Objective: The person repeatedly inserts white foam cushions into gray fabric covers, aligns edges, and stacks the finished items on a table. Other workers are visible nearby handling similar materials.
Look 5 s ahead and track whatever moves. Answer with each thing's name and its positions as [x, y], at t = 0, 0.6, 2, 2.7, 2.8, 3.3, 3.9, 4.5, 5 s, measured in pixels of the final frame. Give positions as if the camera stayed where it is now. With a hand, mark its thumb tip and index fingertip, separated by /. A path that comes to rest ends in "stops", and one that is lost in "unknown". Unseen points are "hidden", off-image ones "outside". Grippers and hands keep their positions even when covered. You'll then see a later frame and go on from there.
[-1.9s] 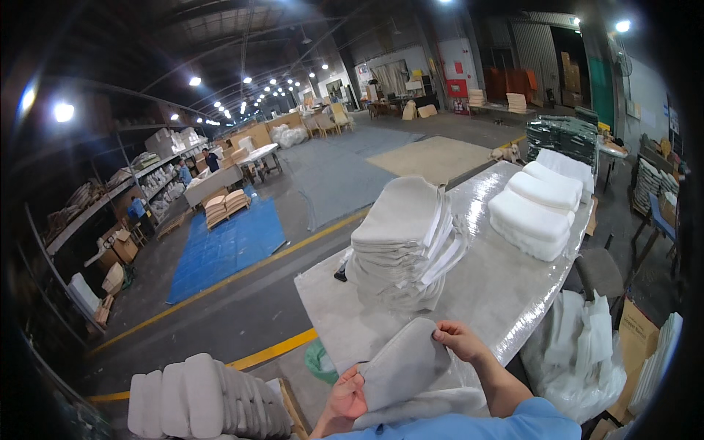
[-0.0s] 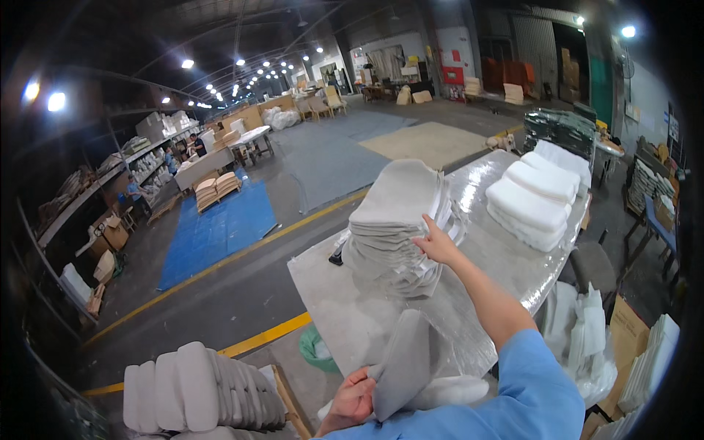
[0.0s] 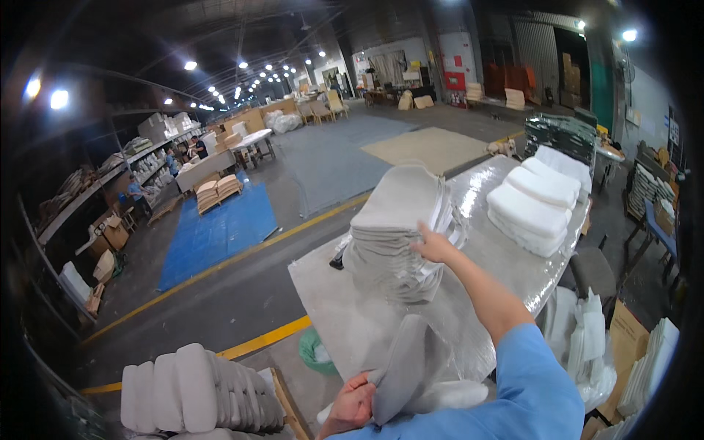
gray fabric cover: [405, 368] [427, 362] [419, 346] [428, 343] [434, 346] [436, 349] [428, 363] [413, 374] [373, 396]
left hand: [370, 386]/[382, 373] [385, 374]/[399, 363] [381, 359]/[392, 349] [392, 369]/[406, 355] [395, 375]/[411, 360] [372, 366]/[394, 354] [361, 376]/[368, 380] [354, 400]/[367, 394] [320, 414]/[329, 414]
right hand: [417, 271]/[415, 257] [414, 196]/[409, 191] [328, 154]/[325, 111] [444, 296]/[439, 295] [453, 296]/[449, 295] [484, 323]/[485, 316] [391, 376]/[392, 380] [361, 378]/[371, 385] [333, 404]/[339, 405]

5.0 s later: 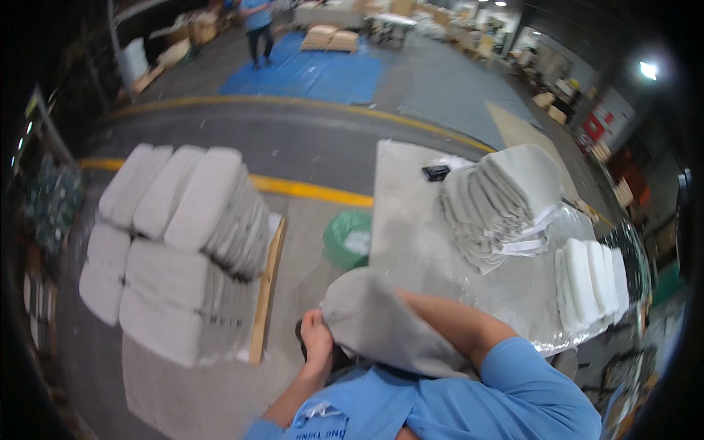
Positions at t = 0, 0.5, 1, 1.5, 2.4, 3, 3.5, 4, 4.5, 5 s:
gray fabric cover: [385, 327] [385, 329] [394, 329] [427, 305] [426, 356] [408, 350] [406, 352] [407, 341] [409, 352] [411, 356]
white foam cushion: hidden hidden hidden [454, 361] [468, 377] [461, 382] [457, 385] [462, 381] [458, 385] [470, 384]
left hand: [318, 309]/[327, 314] [344, 311]/[342, 291] [338, 316]/[340, 306] [351, 315]/[359, 300] [357, 273]/[360, 272] [424, 342]/[419, 345] [419, 348]/[414, 348] [442, 333]/[437, 329] [446, 351]/[443, 350] [460, 401]/[461, 392]
right hand: [346, 310]/[346, 313] [351, 288]/[356, 283] [460, 365]/[461, 346] [502, 329]/[504, 324] [455, 412]/[466, 400] [444, 390]/[433, 369] [440, 390]/[430, 370] [435, 395]/[431, 379] [433, 394]/[431, 383] [439, 396]/[439, 398]

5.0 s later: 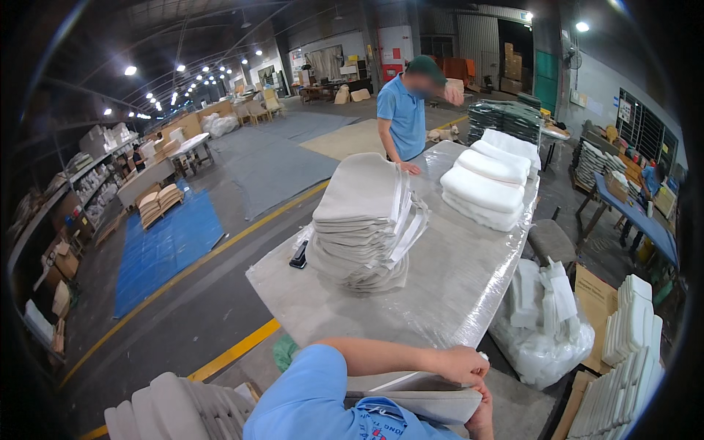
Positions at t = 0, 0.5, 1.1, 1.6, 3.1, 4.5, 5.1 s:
gray fabric cover: [412, 396] [414, 399] [409, 397] [409, 394] [428, 375] [437, 365] [429, 391]
left hand: [480, 384]/[475, 377] [466, 397]/[460, 389] [460, 395]/[454, 391] [464, 390]/[460, 387] [466, 365]/[463, 361] [464, 363]/[457, 371] [472, 381]/[464, 380]
right hand: [468, 391]/[470, 392] [465, 401]/[461, 394] [469, 392]/[474, 393] [462, 399]/[460, 392] [470, 367]/[467, 370] [465, 365]/[455, 367] [474, 384]/[463, 379]

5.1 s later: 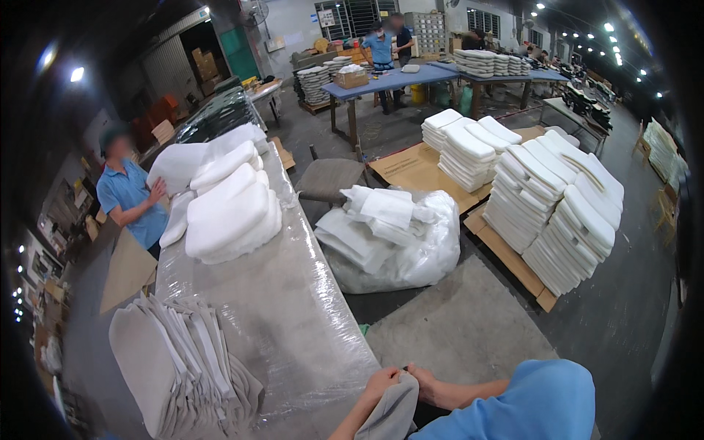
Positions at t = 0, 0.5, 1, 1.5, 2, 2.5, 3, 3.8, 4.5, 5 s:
gray fabric cover: [391, 412] [406, 406] [391, 412] [387, 416] [382, 422] outside outside outside outside outside
left hand: [404, 373]/[399, 377] [407, 372]/[406, 378] [372, 426]/[361, 420] [357, 429]/[361, 431] [360, 429]/[356, 431] outside outside [334, 425]/[341, 416] [373, 421]/[377, 423] [394, 425]/[391, 431]
right hand: [408, 364]/[396, 372] [405, 370]/[404, 377] [396, 368]/[393, 378] [395, 368]/[390, 376] [398, 365]/[391, 374] [397, 438]/outside [378, 433]/[345, 429] outside [372, 397]/[373, 394] [415, 418]/[410, 417]

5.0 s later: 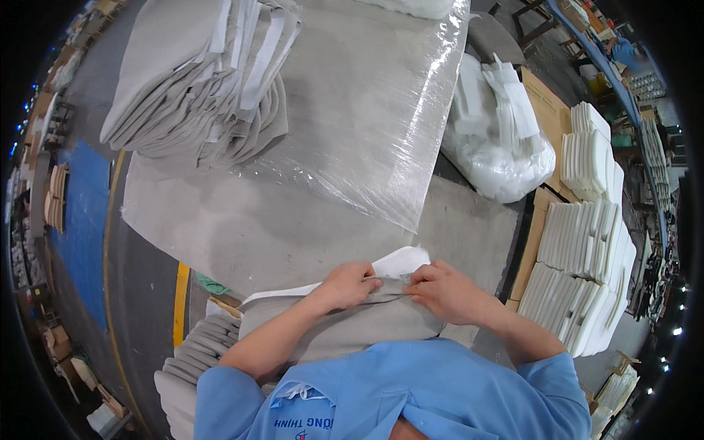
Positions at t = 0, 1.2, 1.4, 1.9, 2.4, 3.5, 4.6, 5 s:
gray fabric cover: [352, 324] [359, 315] [363, 306] [354, 285] [351, 270] [371, 299] [377, 295] [383, 304]
white foam cushion: [398, 263] hidden hidden [405, 237] hidden [421, 241] [406, 249] [409, 251]
left hand: [382, 284]/[370, 284] [369, 277]/[376, 270] [384, 264]/[386, 261] [382, 243]/[384, 248] [375, 235]/[380, 231] [387, 256]/[382, 262] [381, 248]/[377, 253] [390, 252]/[385, 257]
right hand: [417, 300]/[410, 294] [388, 267]/[382, 268] [388, 247]/[384, 245] [403, 258]/[398, 257] [401, 240]/[395, 239] [436, 250]/[408, 251] [420, 258]/[404, 260] [418, 259]/[404, 261]

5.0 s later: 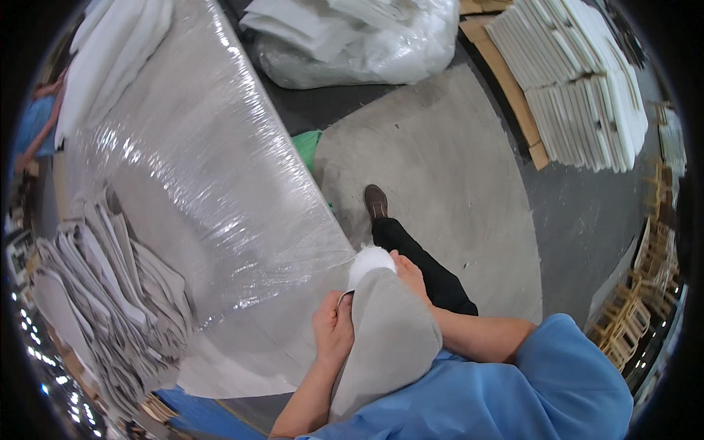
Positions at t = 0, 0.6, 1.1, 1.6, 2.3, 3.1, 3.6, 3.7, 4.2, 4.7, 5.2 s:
gray fabric cover: [385, 341] [408, 330] [369, 335] [395, 335] [398, 345] [407, 318] [413, 346] [415, 342] [417, 328] [418, 325] [400, 330]
white foam cushion: [372, 262] [384, 250] [366, 255] [371, 266] [371, 277] [393, 270] [405, 265] [403, 262] hidden hidden hidden
left hand: [348, 295]/[350, 300] [366, 269]/[364, 280] [342, 272]/[344, 276] [359, 282]/[355, 284] [374, 289]/[368, 289] [393, 266]/[386, 269] [414, 283]/[402, 290] [410, 278]/[398, 285] [402, 247]/[394, 257] [399, 249]/[390, 254] [397, 250]/[384, 257]
right hand: [391, 253]/[381, 266] [398, 256]/[384, 269] [381, 262]/[376, 261] [383, 249]/[373, 251] [382, 280]/[386, 278] [400, 257]/[409, 257] [420, 274]/[424, 271] [416, 266]/[423, 263] [405, 243]/[415, 246] [398, 246]/[404, 247] [399, 246]/[405, 251]

